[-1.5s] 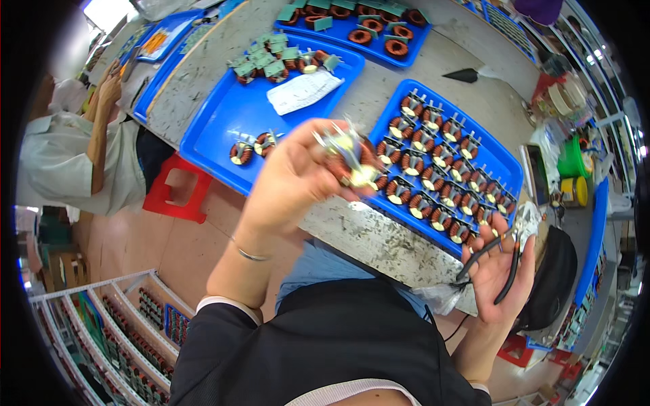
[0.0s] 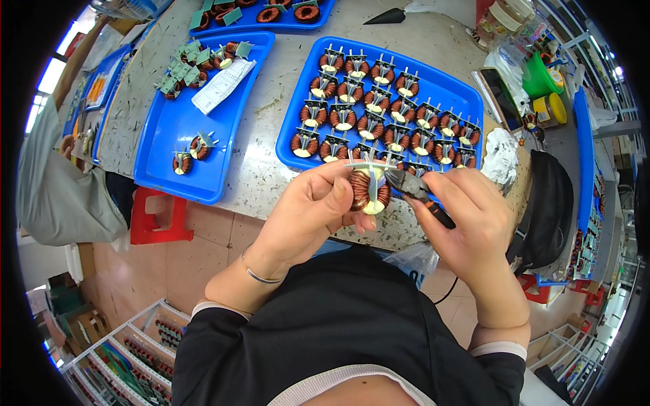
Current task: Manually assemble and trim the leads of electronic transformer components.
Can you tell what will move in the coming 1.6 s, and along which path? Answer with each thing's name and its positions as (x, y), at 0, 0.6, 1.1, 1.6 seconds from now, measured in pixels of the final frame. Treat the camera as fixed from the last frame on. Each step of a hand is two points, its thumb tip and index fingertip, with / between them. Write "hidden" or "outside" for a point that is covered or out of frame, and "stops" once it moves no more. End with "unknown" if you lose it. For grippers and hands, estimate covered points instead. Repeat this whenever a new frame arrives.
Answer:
copper coil transformer with green base: (369, 188) (352, 184) (346, 189) (337, 187)
black-handled cutting pliers: (417, 190) (405, 208) (395, 204) (388, 220)
left hand: (343, 183)/(377, 173) (317, 168)/(356, 161) (358, 217)/(349, 158) (361, 219)/(336, 161)
right hand: (422, 205)/(434, 182) (406, 219)/(416, 189) (398, 220)/(412, 189) (391, 236)/(407, 203)

